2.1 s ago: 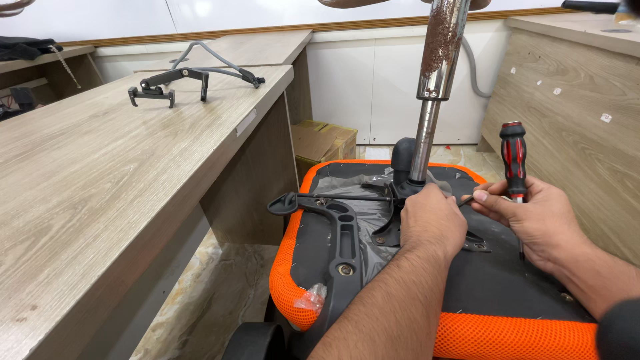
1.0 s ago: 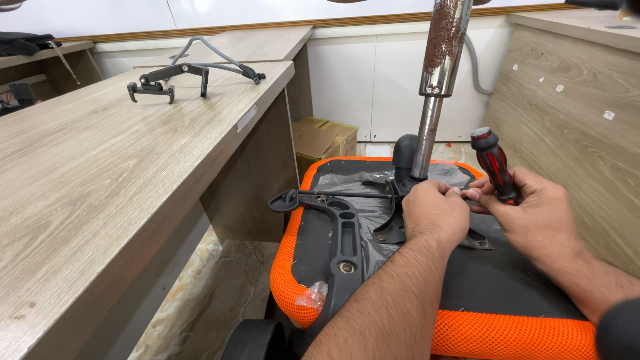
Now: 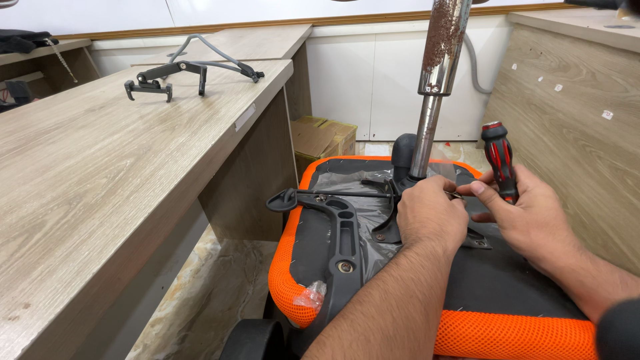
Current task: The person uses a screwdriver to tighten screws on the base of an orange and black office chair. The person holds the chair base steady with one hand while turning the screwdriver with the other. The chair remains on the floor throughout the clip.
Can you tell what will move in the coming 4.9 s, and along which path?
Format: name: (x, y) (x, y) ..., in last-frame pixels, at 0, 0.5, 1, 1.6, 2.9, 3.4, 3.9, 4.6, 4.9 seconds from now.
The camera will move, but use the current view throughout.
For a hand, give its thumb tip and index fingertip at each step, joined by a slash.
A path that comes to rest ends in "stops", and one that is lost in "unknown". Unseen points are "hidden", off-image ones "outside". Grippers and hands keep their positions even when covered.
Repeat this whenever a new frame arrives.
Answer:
red and black screwdriver: (503, 172) (561, 177) (534, 180) (534, 179) (533, 179) (534, 178) (531, 180) (550, 175) (554, 177)
left hand: (462, 200)/(455, 192) (442, 187)/(434, 180) (424, 186)/(423, 187) (425, 207)/(429, 199) (443, 260)/(436, 245) (440, 250)/(437, 243) (422, 209)/(431, 205) (468, 241)/(480, 232) (483, 250)/(493, 241)
right hand: (478, 185)/(480, 184) (578, 157)/(561, 163) (537, 161)/(539, 166) (536, 160)/(538, 165) (532, 163)/(530, 168) (531, 164)/(529, 168) (534, 163)/(528, 170) (552, 157)/(548, 161) (558, 159)/(551, 166)

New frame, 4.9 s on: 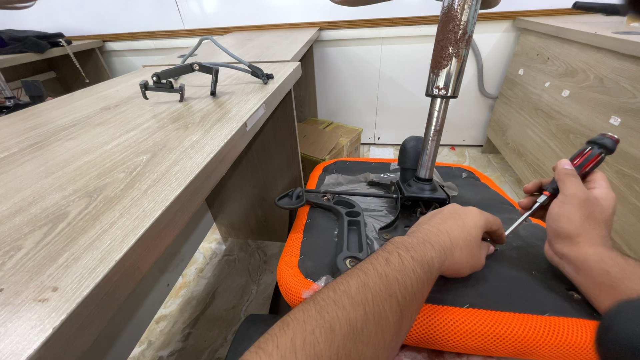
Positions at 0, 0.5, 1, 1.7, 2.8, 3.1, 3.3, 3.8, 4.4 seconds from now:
red and black screwdriver: (562, 182) (566, 180) (578, 179) (571, 175) (508, 150) (531, 170) (514, 185) (489, 173) (425, 159)
left hand: (490, 253)/(500, 245) (490, 250)/(497, 247) (495, 239)/(491, 227) (498, 244)/(477, 216) (495, 241)/(488, 223) (453, 219)/(459, 211) (423, 217)/(437, 209) (391, 213)/(400, 203) (390, 186)/(393, 199)
right hand: (567, 164)/(560, 171) (570, 161)/(566, 167) (591, 161)/(583, 166) (575, 159)/(573, 161) (503, 133)/(496, 139) (542, 149)/(528, 162) (518, 164)/(510, 174) (489, 158)/(488, 160) (414, 159)/(410, 159)

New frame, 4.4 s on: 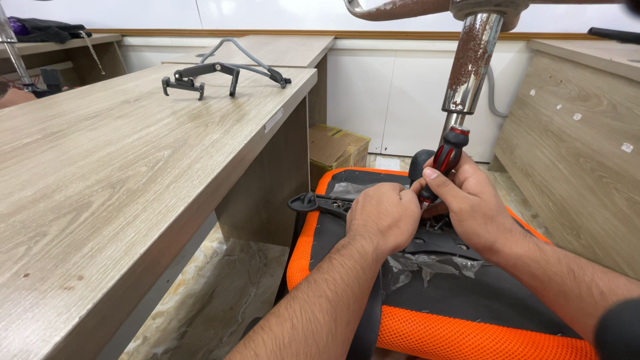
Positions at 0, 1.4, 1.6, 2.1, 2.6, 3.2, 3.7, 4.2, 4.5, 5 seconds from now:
red and black screwdriver: (441, 170) (448, 174) (449, 169) (469, 179) (472, 182) (487, 182) (495, 187) (488, 187) (495, 188) (489, 194)
left hand: (405, 195)/(406, 208) (447, 216)/(428, 221) (448, 221)/(435, 217) (448, 237)/(432, 231) (443, 229)/(435, 227) (424, 250)/(429, 241) (427, 257)/(435, 253) (423, 254)/(428, 248) (428, 260)/(435, 256) (416, 253)/(412, 245)
right hand: (431, 170)/(426, 169) (489, 111)/(453, 134) (449, 150)/(449, 150) (448, 182)/(461, 169) (448, 184)/(461, 159) (471, 174)/(480, 158) (484, 172)/(486, 166) (486, 170)/(486, 163) (499, 167)/(496, 163) (489, 169)/(483, 170)

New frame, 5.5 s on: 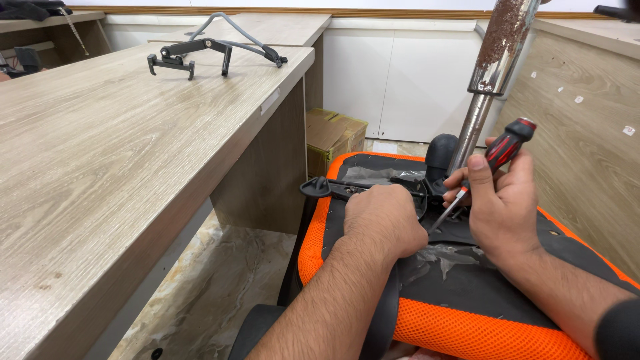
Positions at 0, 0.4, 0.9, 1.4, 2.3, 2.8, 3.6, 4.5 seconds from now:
red and black screwdriver: (483, 173) (482, 171) (477, 170) (456, 164) (449, 161) (448, 161) (446, 160) (449, 155)
right hand: (476, 158)/(486, 146) (474, 157)/(484, 152) (471, 158)/(474, 157) (445, 175)/(434, 177) (439, 178)/(426, 183) (435, 177)/(427, 186) (484, 106)/(456, 113) (485, 103)/(457, 114)

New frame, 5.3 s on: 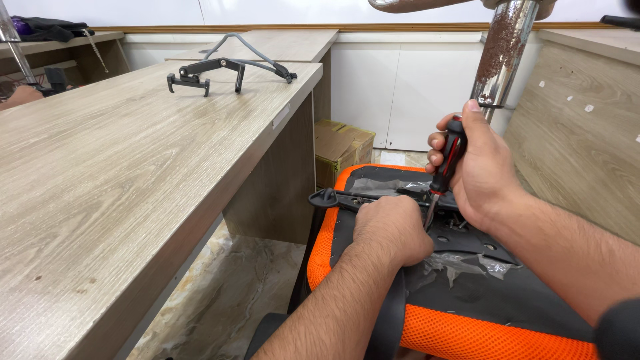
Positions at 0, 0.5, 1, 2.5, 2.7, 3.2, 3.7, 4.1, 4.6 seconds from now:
red and black screwdriver: (446, 168) (454, 168) (463, 170) (451, 166) (449, 166) (464, 169) (467, 168) (462, 168) (468, 170)
left hand: (415, 247)/(409, 239) (414, 246)/(408, 239) (416, 246)/(408, 236) (438, 235)/(421, 229) (438, 234)/(421, 229) (449, 245)/(434, 240) (447, 244)/(438, 238) (451, 240)/(440, 233) (453, 238)/(442, 230)
right hand: (475, 102)/(446, 127) (482, 108)/(453, 131) (447, 174)/(433, 191) (441, 187)/(452, 165) (440, 183)/(448, 167) (464, 182)/(462, 159) (453, 179)/(458, 160) (460, 175)/(458, 159) (467, 177)/(455, 171)

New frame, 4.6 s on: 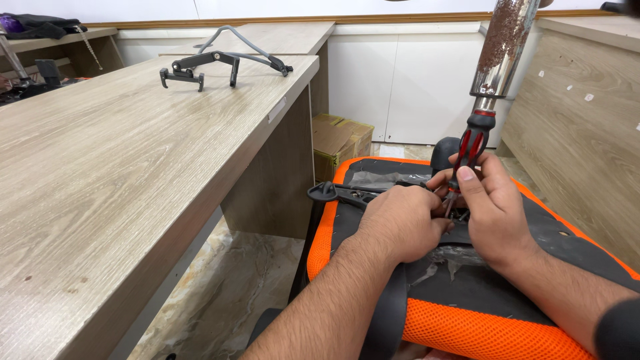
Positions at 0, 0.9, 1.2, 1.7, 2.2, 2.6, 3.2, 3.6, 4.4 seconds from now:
right hand: (464, 169)/(453, 164) (449, 181)/(440, 183) (449, 179)/(439, 182) (449, 179)/(451, 176) (457, 172)/(455, 170) (462, 170)/(451, 170) (460, 170)/(451, 169) (459, 169)/(464, 155) (451, 174)/(450, 163)

